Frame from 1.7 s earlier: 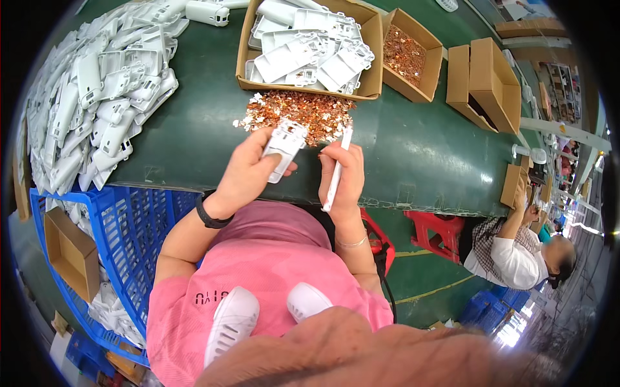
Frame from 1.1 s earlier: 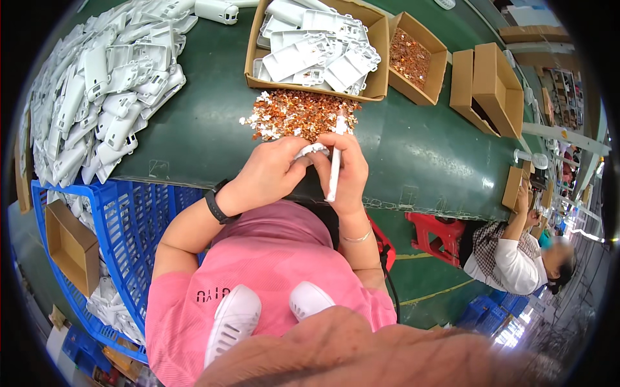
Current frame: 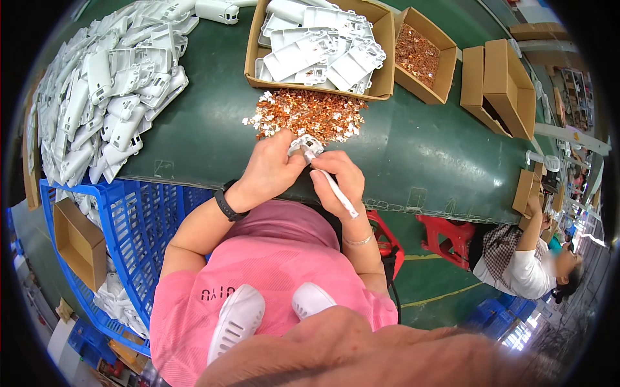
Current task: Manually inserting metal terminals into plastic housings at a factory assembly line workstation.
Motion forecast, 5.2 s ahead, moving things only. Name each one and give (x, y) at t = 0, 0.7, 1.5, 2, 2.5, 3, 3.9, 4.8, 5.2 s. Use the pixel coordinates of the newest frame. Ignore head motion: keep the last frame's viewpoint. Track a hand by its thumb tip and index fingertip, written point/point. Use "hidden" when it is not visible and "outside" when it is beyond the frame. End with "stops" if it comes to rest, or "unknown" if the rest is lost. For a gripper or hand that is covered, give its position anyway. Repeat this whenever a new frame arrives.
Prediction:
white stick tool: (332, 185) (327, 196) (342, 173) (346, 178) (317, 165) (322, 151) (467, 138) (358, 158) (347, 151)
white plastic housing: (305, 148) (302, 148) (338, 31) stops
white plastic housing: hidden hidden hidden hidden (198, 94) (225, 127) (229, 157) (243, 152) (245, 145)
white plastic housing: hidden hidden hidden (246, 30) (213, 47) stops
left hand: (297, 152)/(291, 146) (290, 157)/(294, 136) outside (244, 49)/(237, 36) (195, 120)/(192, 107) (230, 163)/(245, 149) (224, 145)/(223, 139) (243, 150)/(254, 134) (249, 154)/(262, 129)
right hand: (313, 170)/(316, 162) (307, 168)/(309, 164) (325, 149)/(331, 141) (328, 156)/(333, 149) (302, 153)/(304, 145) (307, 143)/(308, 132) (447, 103)/(466, 109) (342, 152)/(348, 143) (341, 140)/(344, 132)

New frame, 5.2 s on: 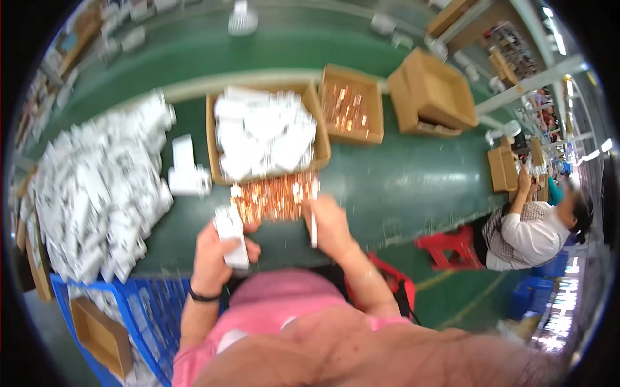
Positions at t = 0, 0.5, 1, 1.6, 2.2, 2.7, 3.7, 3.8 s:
white stick tool: (314, 218) (311, 220) (292, 228) (295, 220) (291, 233) (287, 255) (293, 256) (296, 256)
white plastic housing: (231, 237) (261, 232) (277, 231) (274, 229) (261, 236) (255, 229) stops
left hand: (235, 243)/(241, 221) (265, 239)/(263, 220) (277, 233)/(276, 219) (274, 233)/(274, 220) (261, 240)/(256, 236) (248, 233)/(245, 231) (251, 238)/(249, 217) (250, 233)/(249, 210)
right hand: (307, 210)/(305, 204) (293, 225)/(299, 216) (276, 232)/(279, 224) (277, 226)/(280, 212) (270, 233)/(273, 225) (270, 252)/(267, 241) (273, 243)/(272, 238) (277, 245)/(275, 240)

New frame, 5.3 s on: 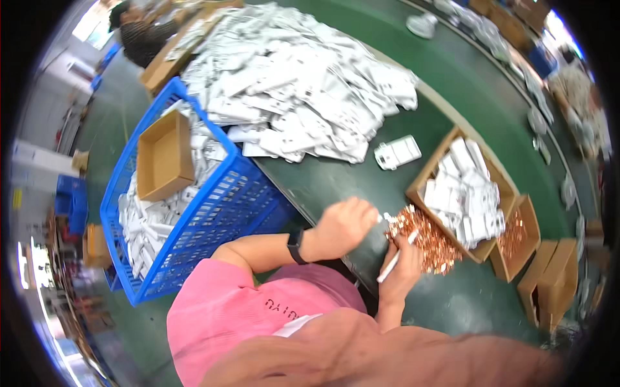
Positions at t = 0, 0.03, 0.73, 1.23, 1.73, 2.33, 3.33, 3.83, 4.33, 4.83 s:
white stick tool: (396, 257) (394, 256) (411, 269) (398, 270) (427, 265) (409, 272) (382, 280) (376, 277) (388, 279) (397, 278)
white plastic housing: (376, 219) (374, 221) (368, 219) (389, 246) (394, 258) (383, 233) (376, 234) (372, 235) (396, 226) (452, 161)
left hand: (360, 224)/(360, 219) (363, 226)/(362, 220) (361, 227)/(360, 215) (382, 252)/(391, 240) (388, 263)/(397, 251) (376, 238)/(373, 229) (368, 235)/(372, 225) (363, 237)/(370, 225) (389, 226)/(404, 206) (393, 152)/(399, 131)
right hand: (389, 245)/(394, 237) (390, 245)/(393, 237) (406, 253)/(411, 249) (394, 253)/(395, 254) (403, 253)/(419, 244) (401, 253)/(406, 242) (376, 258)/(382, 254) (369, 256)/(376, 252) (381, 258)/(394, 256) (392, 257)/(409, 253)

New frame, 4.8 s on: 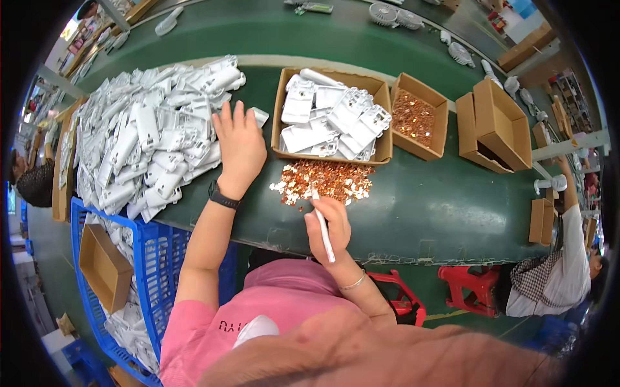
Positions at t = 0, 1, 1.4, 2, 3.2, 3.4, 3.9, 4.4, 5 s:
white stick tool: (323, 228) (326, 219) (330, 221) (331, 225) (328, 213) (336, 218) (318, 230) (318, 236) (328, 237)
white plastic housing: (256, 119) (253, 175) (232, 184) (305, 205) (307, 206) (296, 197) (297, 200) (292, 204) (300, 190)
left hand: (257, 129)/(250, 110) (240, 188)/(238, 160) (227, 176)/(229, 160) (305, 205)/(309, 192) (302, 213)/(299, 207) (289, 199)/(283, 195) (287, 205)/(279, 198) (280, 206)/(279, 194) (294, 191)/(293, 165)
right hand: (307, 213)/(315, 200) (314, 211)/(313, 202) (314, 214)/(313, 207) (313, 212)/(316, 210) (308, 206)/(312, 196) (313, 206)/(318, 188) (301, 219)/(302, 210) (301, 220)/(302, 216) (311, 221)/(316, 215)

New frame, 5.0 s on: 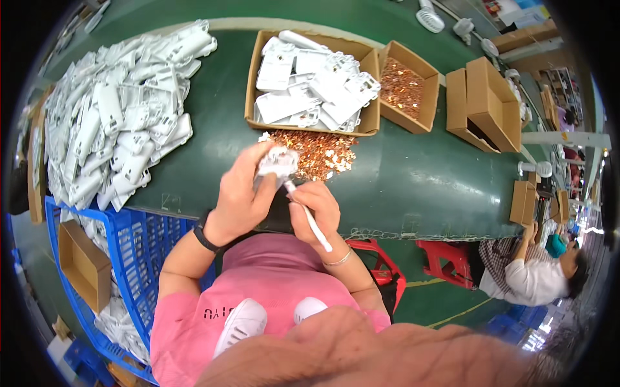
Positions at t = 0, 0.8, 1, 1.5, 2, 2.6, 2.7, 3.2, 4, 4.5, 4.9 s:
white stick tool: (309, 217) (310, 205) (309, 201) (324, 196) (305, 189) (306, 199) (310, 201) (300, 193) (312, 191) (318, 213) (299, 220)
white plastic housing: (277, 165) (347, 53) stops
white plastic housing: hidden hidden hidden (245, 58) (211, 137) (234, 165) (240, 171) (245, 177) (286, 195) (281, 181) (282, 183)
left hand: (270, 168)/(270, 139) (219, 24)/(204, 15) (213, 36)/(200, 36) (231, 53)/(234, 50) (200, 139)/(201, 130) (230, 177)/(231, 150) (235, 182)/(238, 155) (242, 184)/(244, 161) (280, 200)/(284, 183) (269, 184)/(265, 174) (271, 188)/(264, 180)
right hand: (290, 199)/(295, 193) (294, 184)/(301, 179) (292, 182)/(296, 175) (309, 182)/(318, 170) (287, 179)/(290, 170) (295, 189)/(292, 185) (296, 190)/(295, 184) (292, 184)/(292, 176) (285, 188)/(292, 174) (298, 197)/(299, 185) (280, 198)/(284, 194)

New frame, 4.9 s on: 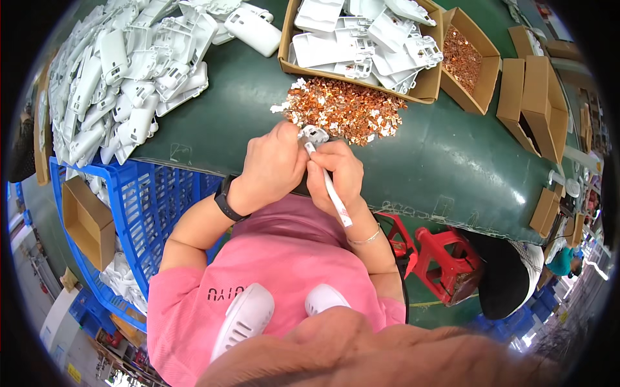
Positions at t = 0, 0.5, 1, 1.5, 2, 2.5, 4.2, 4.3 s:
white stick tool: (329, 186) (335, 186) (324, 190) (355, 178) (358, 176) (322, 157) (304, 147) (306, 144)
white plastic housing: (312, 138) (299, 141) (295, 136) (343, 39) stops
white plastic housing: (253, 31) (253, 31) (253, 31) (253, 56) (253, 80) (239, 109) (285, 142) (287, 141)
white plastic housing: (258, 13) (258, 13) (258, 13) (250, 22) (241, 33) (243, 55) stops
left hand: (300, 144)/(293, 134) (294, 140)/(290, 130) (286, 149)/(294, 126) (296, 12)/outside (248, 94)/(253, 64) (227, 127)/(236, 117) (286, 141)/(290, 124) (288, 140)/(291, 123)
right hand: (310, 158)/(315, 154) (315, 158)/(320, 158) (302, 158)/(310, 157) (337, 150)/(348, 146) (340, 150)/(351, 145) (302, 141)/(305, 129) (289, 140)/(290, 126) (292, 137)/(293, 125)

